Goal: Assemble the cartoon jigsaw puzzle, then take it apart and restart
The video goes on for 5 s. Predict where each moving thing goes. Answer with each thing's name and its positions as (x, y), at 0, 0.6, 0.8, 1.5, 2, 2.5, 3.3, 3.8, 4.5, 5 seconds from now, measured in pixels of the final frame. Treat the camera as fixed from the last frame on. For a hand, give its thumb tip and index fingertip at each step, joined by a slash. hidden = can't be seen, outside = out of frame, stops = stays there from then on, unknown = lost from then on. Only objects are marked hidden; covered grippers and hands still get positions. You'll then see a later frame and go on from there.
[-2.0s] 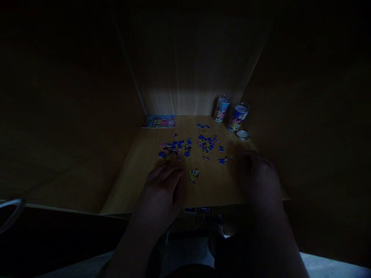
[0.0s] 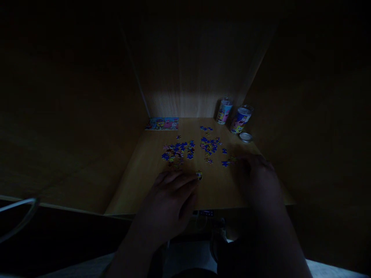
yellow-green puzzle piece: hidden hidden hidden hidden (172, 179) (173, 176) (193, 180) (196, 184) (214, 169) (213, 168)
blue puzzle piece: hidden (178, 173) (176, 173) hidden hidden hidden (155, 170) (155, 170) (155, 170) hidden
left hand: (193, 195)/(202, 184) (172, 178)/(178, 171) (174, 179)/(180, 172) (174, 179)/(178, 162) (166, 177)/(175, 177) (169, 179)/(169, 178) (187, 181)/(192, 180) (190, 184)/(195, 183) (186, 188)/(188, 192) (178, 176)/(182, 166)
right hand: (242, 164)/(238, 159) (235, 164)/(232, 162) (227, 166)/(223, 162) (225, 166)/(222, 164) (224, 167)/(221, 165) (225, 167)/(222, 166) (204, 189)/(201, 178) (200, 189)/(197, 184) (217, 175)/(218, 169) (215, 173)/(216, 168)

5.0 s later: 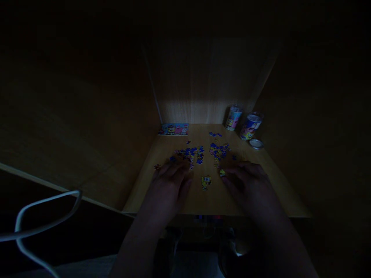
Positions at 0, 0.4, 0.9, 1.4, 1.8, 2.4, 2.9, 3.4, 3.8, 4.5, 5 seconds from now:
yellow-green puzzle piece: (223, 173) (229, 169) (227, 169) (227, 168) (228, 168) (228, 168) (228, 168) (228, 168) (228, 167) hidden hidden
left hand: (189, 179)/(192, 169) (195, 174)/(193, 163) (188, 170)/(187, 169) (183, 168)/(181, 170) (186, 171)/(190, 165) (184, 170)/(186, 169) (182, 170)/(183, 170) (181, 170)/(183, 172) (181, 170)/(182, 172) (184, 172)/(185, 173) (185, 172)/(186, 172)
right hand: (225, 178)/(226, 173) (230, 173)/(233, 170) (228, 174)/(230, 170) (230, 173)/(231, 170) (230, 173)/(232, 170) (231, 172)/(233, 170) (231, 172)/(233, 168) (231, 172)/(233, 169) (231, 172)/(233, 170) (229, 174)/(230, 169) (207, 187)/(208, 188)

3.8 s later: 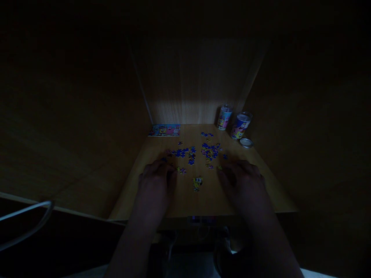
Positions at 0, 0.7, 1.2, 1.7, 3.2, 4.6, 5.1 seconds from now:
joined yellow cartoon-face puzzle section: (198, 182) (198, 182) (196, 182) (194, 186) (191, 189) (196, 185) (198, 185)
yellow puzzle piece: (179, 170) (181, 171) (182, 173) (185, 177) (188, 183) hidden hidden
yellow puzzle piece with dark marking: hidden hidden hidden hidden hidden (213, 180) (206, 189)
left hand: (173, 172)/(174, 175) (175, 174)/(176, 175) (176, 174)/(177, 174) (181, 174)/(185, 177) (185, 182)/(191, 184) (197, 198)/(199, 189) (194, 195)/(198, 192)
right hand: (223, 172)/(224, 169) (221, 174)/(221, 169) (198, 188)/(199, 190) (196, 194)/(196, 196) (194, 203)/(191, 202) (218, 182)/(217, 185) (212, 196)/(209, 191)

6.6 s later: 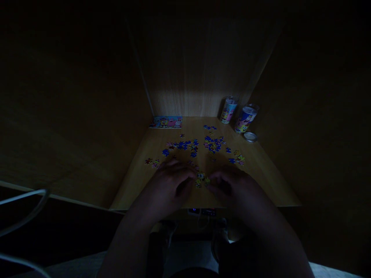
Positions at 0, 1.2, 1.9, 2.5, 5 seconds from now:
right hand: (211, 186)/(211, 185) (204, 186)/(201, 186) (209, 187)/(210, 184) (209, 186)/(211, 183) (218, 155)/(215, 150)

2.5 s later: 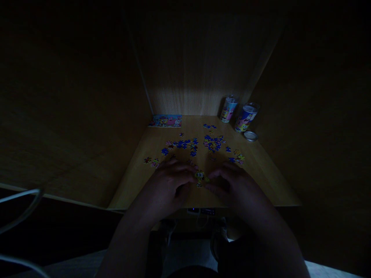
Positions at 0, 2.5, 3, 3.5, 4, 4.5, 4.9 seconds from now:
right hand: (208, 185)/(210, 182) (218, 154)/(214, 149) (209, 151)/(202, 144) (214, 154)/(213, 143) (213, 145)/(205, 140) (228, 172)/(220, 172) (227, 174)/(221, 171)

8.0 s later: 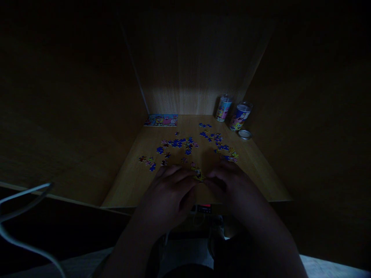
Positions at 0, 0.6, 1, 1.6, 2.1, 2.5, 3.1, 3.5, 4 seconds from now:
left hand: (191, 190)/(201, 187) (172, 175)/(176, 173) (186, 193)/(191, 190) (193, 196)/(191, 199) (192, 195)/(191, 201) (191, 195)/(191, 200) (192, 194)/(191, 200) (192, 194)/(191, 199) (194, 192)/(196, 194)
right hand: (207, 181)/(207, 184) (252, 165)/(245, 157) (250, 166)/(245, 158) (246, 166)/(243, 159) (245, 163)/(242, 158) (231, 167)/(235, 169) (225, 167)/(224, 170) (220, 164)/(225, 164) (225, 164)/(222, 167)

